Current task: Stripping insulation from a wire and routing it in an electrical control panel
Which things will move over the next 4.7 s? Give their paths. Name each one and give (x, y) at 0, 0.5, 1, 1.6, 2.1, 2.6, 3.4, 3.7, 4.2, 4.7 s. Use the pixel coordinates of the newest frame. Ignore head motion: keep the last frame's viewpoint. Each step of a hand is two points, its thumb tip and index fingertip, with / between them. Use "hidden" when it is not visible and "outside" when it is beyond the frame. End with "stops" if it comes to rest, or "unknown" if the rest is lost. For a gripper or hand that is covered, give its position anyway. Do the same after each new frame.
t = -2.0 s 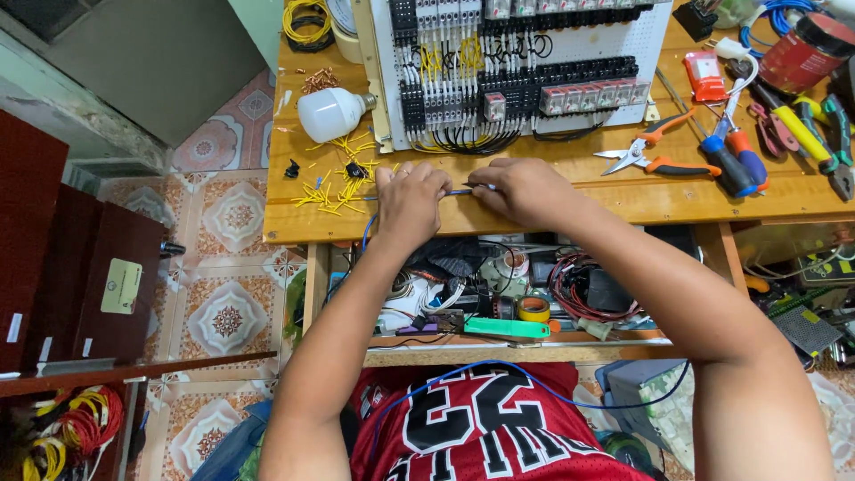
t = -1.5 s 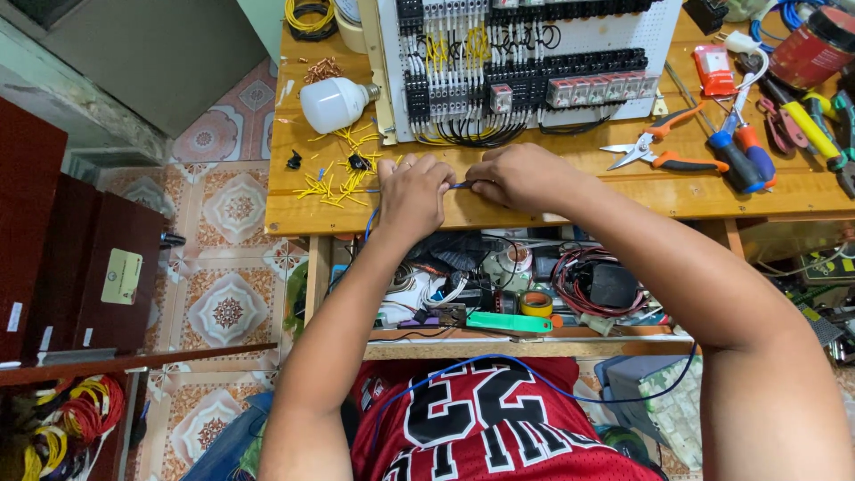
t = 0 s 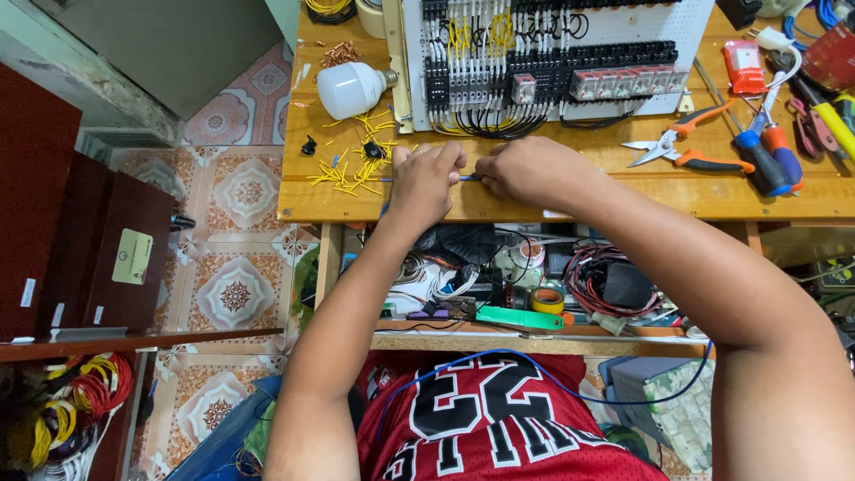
blue insulated cable: (468, 178) (465, 181) (514, 197) (511, 268) (499, 267) (496, 281) (478, 208) (482, 191) (479, 180) (481, 173)
silver utility knife: (501, 179) (518, 170) (551, 179) (645, 195) stops
left hand: (456, 176)/(460, 167) (436, 180)/(435, 176) (441, 189)/(433, 195) (477, 274)/(464, 270) (463, 257)/(419, 287) (426, 279)/(386, 318) (420, 183)/(365, 218) (420, 184)/(375, 204) (517, 249)/(517, 239) (459, 186)/(439, 174)
right hand: (487, 182)/(495, 178) (494, 175)/(497, 169) (514, 180)/(511, 162) (482, 254)/(433, 254) (472, 255)/(478, 252) (518, 249)/(520, 243) (534, 213)/(511, 195) (519, 195)/(502, 185) (503, 183)/(491, 173) (513, 177)/(499, 166)

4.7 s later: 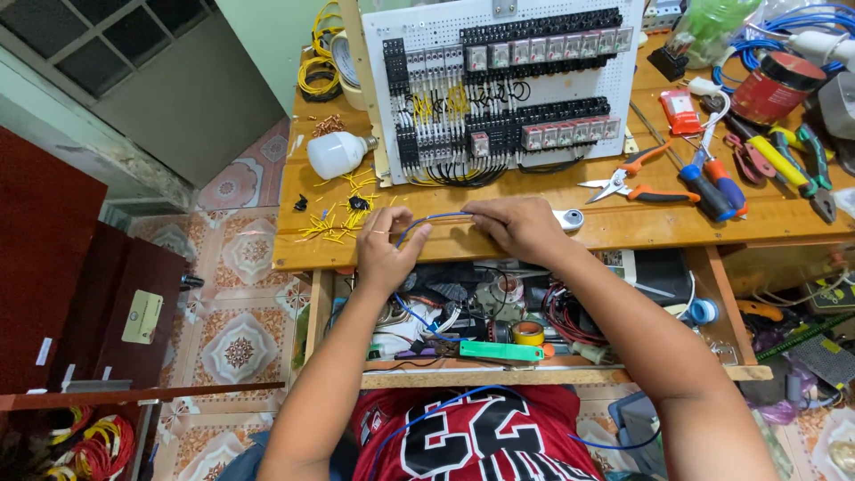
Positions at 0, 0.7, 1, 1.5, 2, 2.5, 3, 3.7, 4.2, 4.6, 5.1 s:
blue insulated cable: (449, 215) (453, 223) (467, 227) (501, 217) (613, 204) (593, 172) (567, 172) (582, 172) (590, 180) (573, 183) (558, 170)
silver utility knife: (561, 219) (561, 219) (561, 219) (561, 219) (561, 219) (561, 219) (525, 210) (462, 212) (451, 204) (423, 211) (404, 213)
left hand: (429, 227)/(411, 218) (429, 226)/(427, 228) (414, 225)/(411, 227) (407, 225)/(405, 230) (398, 222)/(396, 227) (408, 228)/(405, 229) (412, 234)/(409, 232) (425, 235)/(419, 236) (419, 225)/(414, 223) (404, 219)/(404, 214) (404, 222)/(405, 226)
right hand: (478, 217)/(465, 208) (493, 224)/(481, 221) (527, 229)/(520, 227) (590, 223)/(587, 206) (788, 212)/(786, 218) (736, 238)/(770, 212) (546, 218)/(548, 196) (499, 202)/(477, 184) (459, 212)/(456, 195) (461, 218)/(448, 196) (446, 222)/(438, 208)

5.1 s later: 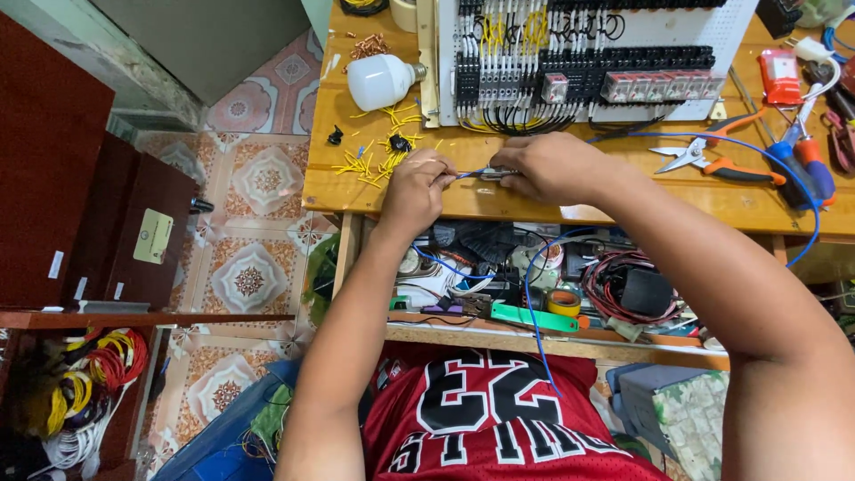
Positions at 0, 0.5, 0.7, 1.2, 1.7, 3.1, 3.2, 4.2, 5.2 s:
silver utility knife: (501, 172) (491, 170) (486, 172) (480, 173) hidden hidden hidden hidden hidden
left hand: (454, 174)/(455, 178) (443, 176)/(458, 182) (440, 178)/(456, 183) (436, 177)/(456, 182) (440, 172)/(457, 177) (456, 172)/(455, 174) stops
right hand: (503, 181)/(494, 163) (501, 173)/(475, 158) (492, 170)/(470, 163) (487, 177)/(477, 166) (481, 177)/(479, 172) (489, 175)/(485, 172) (489, 175)/(483, 172) (495, 174)/(483, 170) (500, 175)/(490, 172)

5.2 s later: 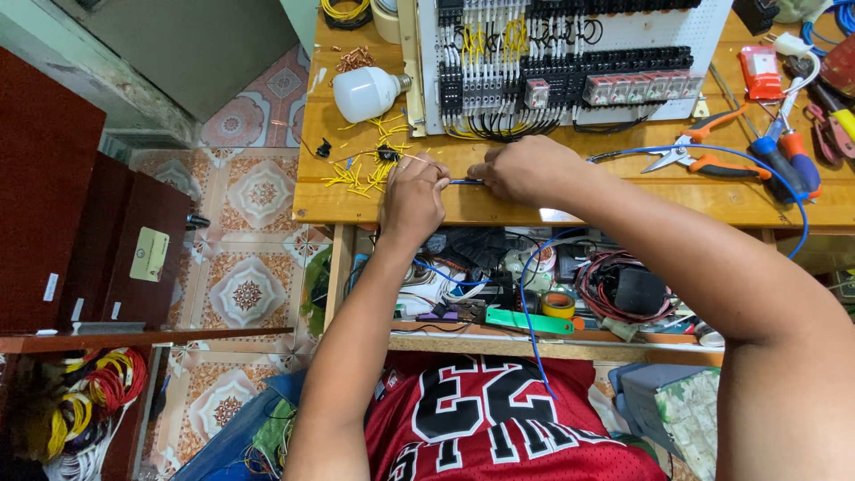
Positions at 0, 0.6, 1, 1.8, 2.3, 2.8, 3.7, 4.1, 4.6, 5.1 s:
blue insulated cable: (631, 151) (637, 151) (638, 151) (635, 152) (637, 151) (639, 151) (640, 151) (640, 151) (654, 142) (655, 143)
silver utility knife: hidden hidden (589, 173) (592, 178) (599, 179) (602, 180) hidden hidden (557, 170) (550, 167)
right hand: (490, 182)/(479, 178) (490, 181)/(484, 181) (495, 183)/(489, 184) (501, 185)/(494, 183) (506, 187)/(501, 182) (508, 187)/(500, 182) (509, 188)/(506, 181) (517, 187)/(512, 183) (554, 169)/(540, 158) (547, 163)/(535, 150)

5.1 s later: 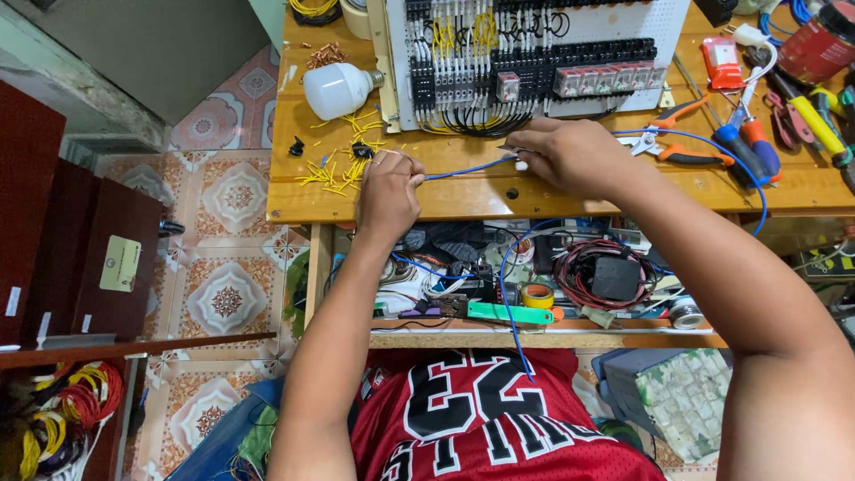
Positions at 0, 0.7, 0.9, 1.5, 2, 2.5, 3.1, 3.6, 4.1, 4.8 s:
blue insulated cable: (624, 132) (610, 143) (610, 144) (615, 143) (616, 143) (611, 140) (612, 142) (611, 141) (618, 142) (621, 141)
silver utility knife: (524, 159) (552, 166) (560, 168) (585, 175) hidden hidden hidden hidden hidden (597, 153)
left hand: (421, 178)/(420, 180) (421, 175)/(419, 181) (420, 175)/(419, 180) (424, 193)/(404, 205) (455, 181)/(461, 174) (449, 170)/(455, 178) stops
right hand: (521, 155)/(509, 142) (490, 184)/(483, 180) (491, 183)/(482, 179) (494, 186)/(477, 178) (490, 183)/(490, 176) (486, 180)/(486, 173) (487, 179)/(489, 177) (486, 183)/(487, 175) (488, 178)/(489, 175) (499, 173)/(495, 173)

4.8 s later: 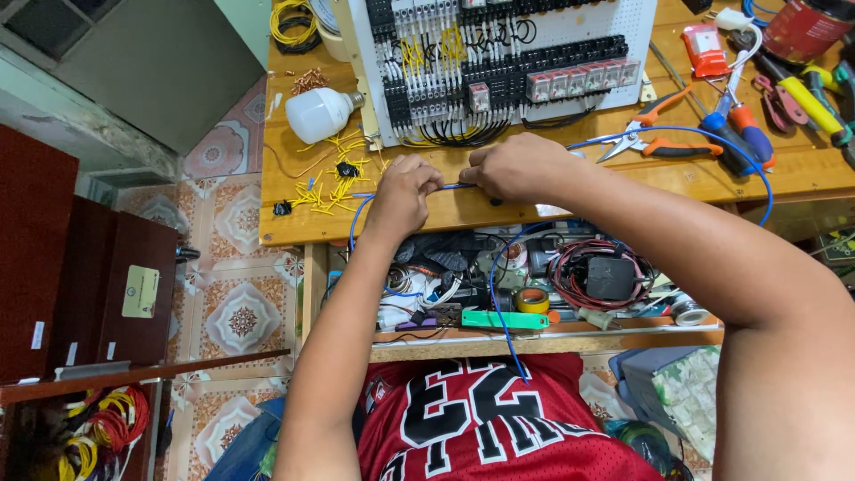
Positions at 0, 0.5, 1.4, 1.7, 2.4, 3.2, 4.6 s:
blue insulated cable: (598, 140) (599, 140) (603, 139) (604, 139) (608, 139) (612, 139) (566, 133)
silver utility knife: (574, 155) (576, 156) (586, 160) (591, 158) hidden hidden (599, 186)
left hand: (436, 184)/(440, 190) (437, 183)/(441, 190) (437, 183)/(440, 190) (435, 183)/(440, 190) (437, 183)/(440, 191) (435, 184)/(438, 191) (337, 203)/(310, 175)
right hand: (479, 182)/(476, 182) (486, 185)/(477, 184) (492, 183)/(484, 182) (492, 186)/(485, 180) (500, 184)/(494, 181) (512, 184)/(503, 180) (550, 192)/(549, 174)

